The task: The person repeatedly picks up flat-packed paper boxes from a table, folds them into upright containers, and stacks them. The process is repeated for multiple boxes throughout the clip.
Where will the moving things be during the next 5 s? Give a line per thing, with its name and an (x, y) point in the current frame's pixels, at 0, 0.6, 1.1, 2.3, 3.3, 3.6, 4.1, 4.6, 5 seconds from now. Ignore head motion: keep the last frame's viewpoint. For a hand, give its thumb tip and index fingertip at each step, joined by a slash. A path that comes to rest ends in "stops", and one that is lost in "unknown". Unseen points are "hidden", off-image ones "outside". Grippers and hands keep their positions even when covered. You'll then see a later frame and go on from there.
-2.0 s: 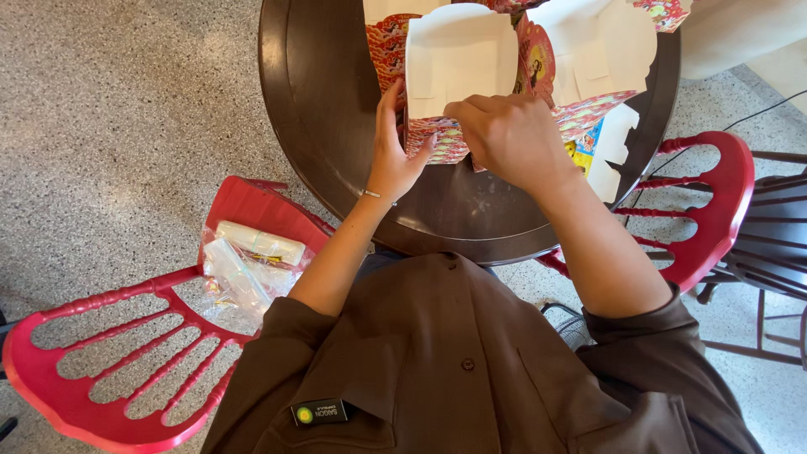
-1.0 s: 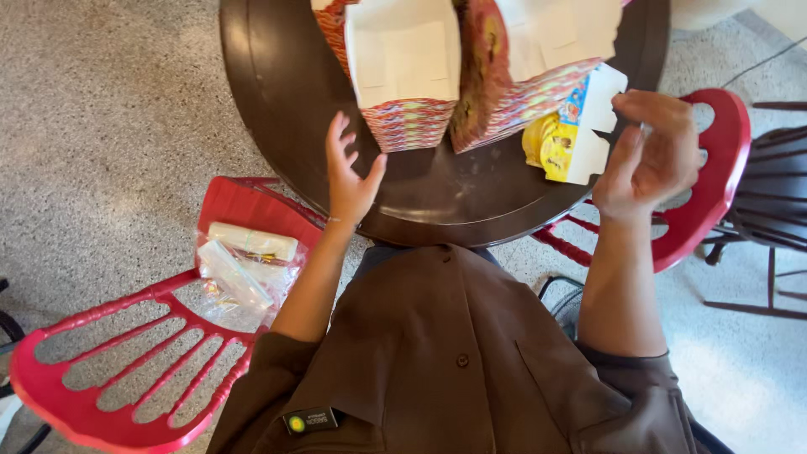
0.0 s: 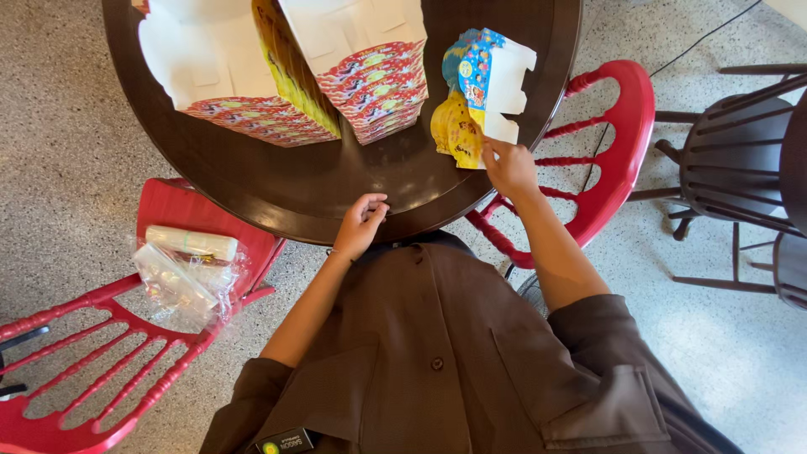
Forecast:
colorful printed paper box: (489, 98) (472, 209) (411, 208) (348, 195) (338, 191) (334, 187) (324, 176) (360, 201) (377, 231)
left hand: (386, 208)/(387, 199) (420, 234)/(417, 176) (340, 209)/(355, 197) (335, 195)/(334, 191) (328, 192)/(324, 183) (322, 188)/(314, 174) (333, 185)/(326, 174) (330, 230)/(309, 182) (354, 267)/(362, 223)
right hand: (487, 148)/(483, 143) (553, 180)/(542, 182) (468, 191)/(468, 202) (355, 200)/(351, 163) (329, 194)/(311, 163) (330, 191)/(322, 157) (344, 198)/(326, 168) (378, 191)/(359, 167) (402, 246)/(384, 211)

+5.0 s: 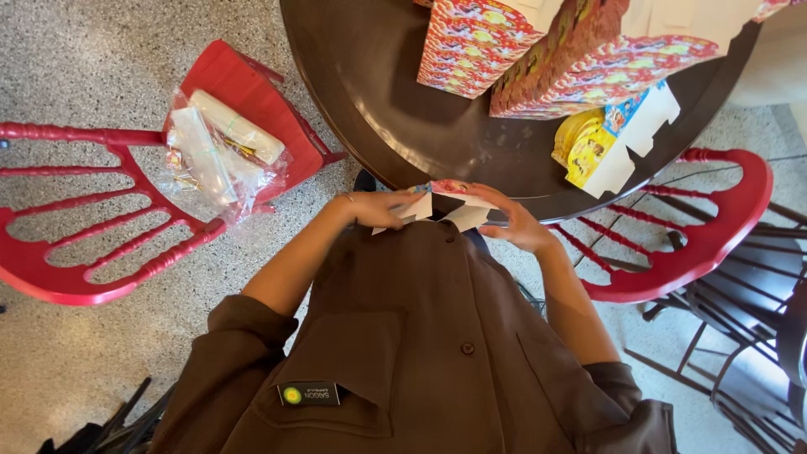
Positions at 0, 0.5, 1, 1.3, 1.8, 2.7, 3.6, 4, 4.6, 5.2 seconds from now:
colorful printed paper box: (444, 206) (443, 183) (453, 168) (456, 172) (459, 182) (454, 180) (455, 175) (457, 164) (455, 166) (455, 176)
left hand: (405, 230)/(430, 191) (402, 183)/(404, 167) (425, 172)/(412, 132) (432, 183)/(434, 131) (424, 191)/(433, 173) (423, 151)/(420, 132) (422, 196)/(409, 153) (440, 179)/(422, 164) (435, 158)/(419, 128) (434, 164)/(419, 140)
right hand: (481, 232)/(470, 191) (492, 195)/(501, 186) (497, 197)/(503, 177) (489, 168)/(507, 142) (492, 178)/(485, 171) (487, 155)/(489, 146) (478, 190)/(485, 197) (468, 183)/(480, 198) (474, 174)/(479, 198) (488, 181)/(491, 190)

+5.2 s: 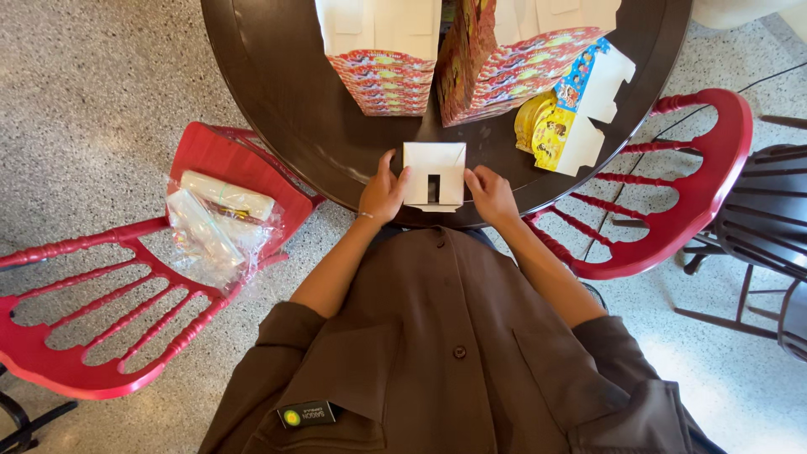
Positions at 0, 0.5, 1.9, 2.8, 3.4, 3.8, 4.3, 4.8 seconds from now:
colorful printed paper box: (434, 175) (425, 162) (434, 184) (439, 195) (438, 203) (432, 190) outside outside
left hand: (410, 169)/(390, 149) (411, 172)/(390, 144) (420, 174)/(411, 170) (417, 174)/(415, 167) (413, 182)/(408, 164) (403, 180)/(398, 150) (353, 89)/(265, 10) (274, 19)/outside
right hand: (466, 172)/(473, 179) (443, 191)/(443, 194) (454, 172)/(461, 152) (468, 176)/(471, 151) (453, 198)/(473, 156) (483, 187)/(477, 153) (464, 82)/(455, 74) outside

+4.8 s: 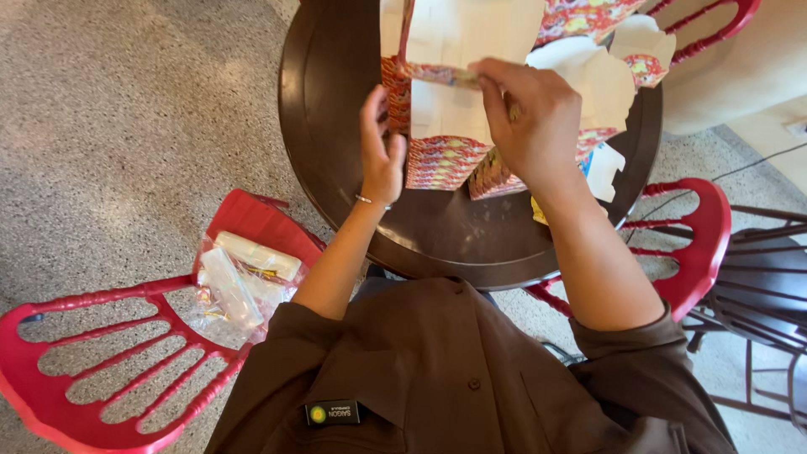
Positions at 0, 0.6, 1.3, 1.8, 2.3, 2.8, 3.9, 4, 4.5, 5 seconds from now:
colorful printed paper box: (469, 38) (417, 11) (410, 19) (421, 17) (439, 25) (439, 25) (439, 25) hidden hidden hidden
colorful printed paper box: (595, 174) (595, 174) (595, 174) (595, 174) (595, 174) (598, 187) (638, 216) (588, 229) (497, 253) (485, 293)
left hand: (401, 135)/(377, 90) (354, 41)/(369, 24) (363, 40)/(370, 14) (376, 47)/(380, 25) (375, 57)/(382, 33) (346, 178)/(368, 168) (568, 254)/(547, 211) (587, 266)/(563, 214) (473, 277)/(453, 233) (446, 312)/(457, 293)
right hand: (484, 81)/(480, 72) (426, 42)/(421, 33) (426, 53)/(421, 49) (417, 46)/(420, 22) (649, 184)/(633, 179) (573, 199)/(617, 186) (643, 262)/(629, 264) (605, 280)/(592, 271) (527, 281)/(534, 255) (526, 304)/(523, 281)

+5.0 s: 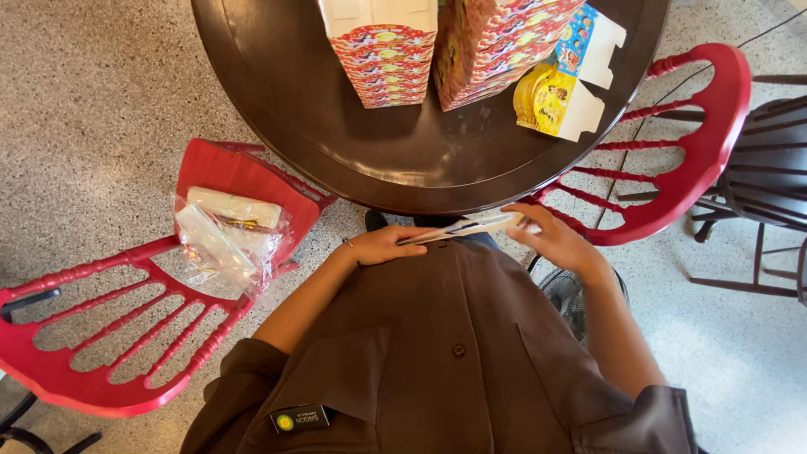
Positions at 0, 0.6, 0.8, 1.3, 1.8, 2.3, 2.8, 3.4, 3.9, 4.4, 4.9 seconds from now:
colorful printed paper box: (462, 227) (442, 195) (440, 184) (441, 160) (449, 171) (426, 186) (432, 187) (426, 184) (426, 181) (422, 176) (422, 170)
left hand: (422, 251)/(435, 226) (403, 179)/(398, 195) (399, 171)/(401, 182) (402, 169)/(411, 171) (421, 174)/(387, 135) (396, 199)/(384, 157) (391, 194)/(400, 161) (421, 163)/(413, 149) (414, 146)/(412, 137) (403, 184)/(391, 157) (400, 165)/(390, 153)
right hand: (506, 234)/(505, 208) (505, 183)/(506, 179) (505, 172)/(508, 159) (479, 180)/(487, 144) (484, 156)/(478, 140) (451, 180)/(450, 144) (468, 187)/(448, 177) (443, 167)/(444, 153) (447, 151)/(450, 139) (442, 193)/(454, 175) (433, 189)/(457, 185)

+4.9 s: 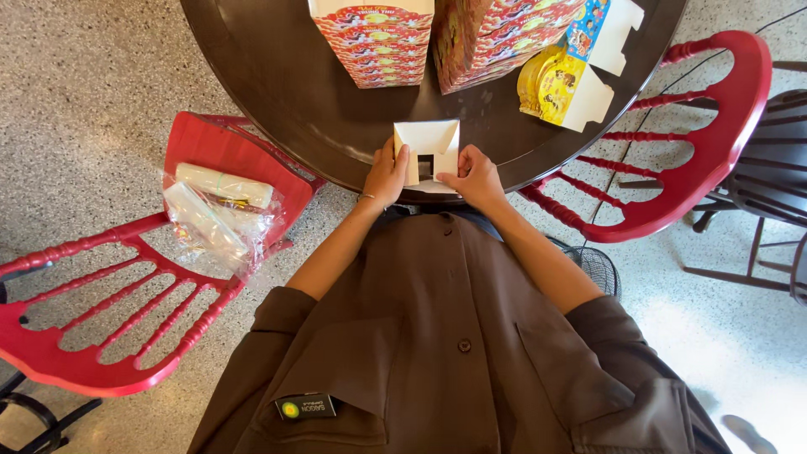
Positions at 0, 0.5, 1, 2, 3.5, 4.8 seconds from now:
colorful printed paper box: (426, 155) (422, 158) (420, 153) (423, 155) (430, 157) (421, 189)
left hand: (404, 149)/(394, 136) (412, 170)/(381, 131) (405, 172)/(379, 127) (408, 156)/(383, 126) (424, 159)/(416, 118) (403, 159)/(413, 152)
right hand: (439, 176)/(464, 172) (444, 151)/(453, 170) (445, 150)/(455, 166) (447, 151)/(459, 168) (452, 161)/(465, 169) (440, 181)/(452, 178)

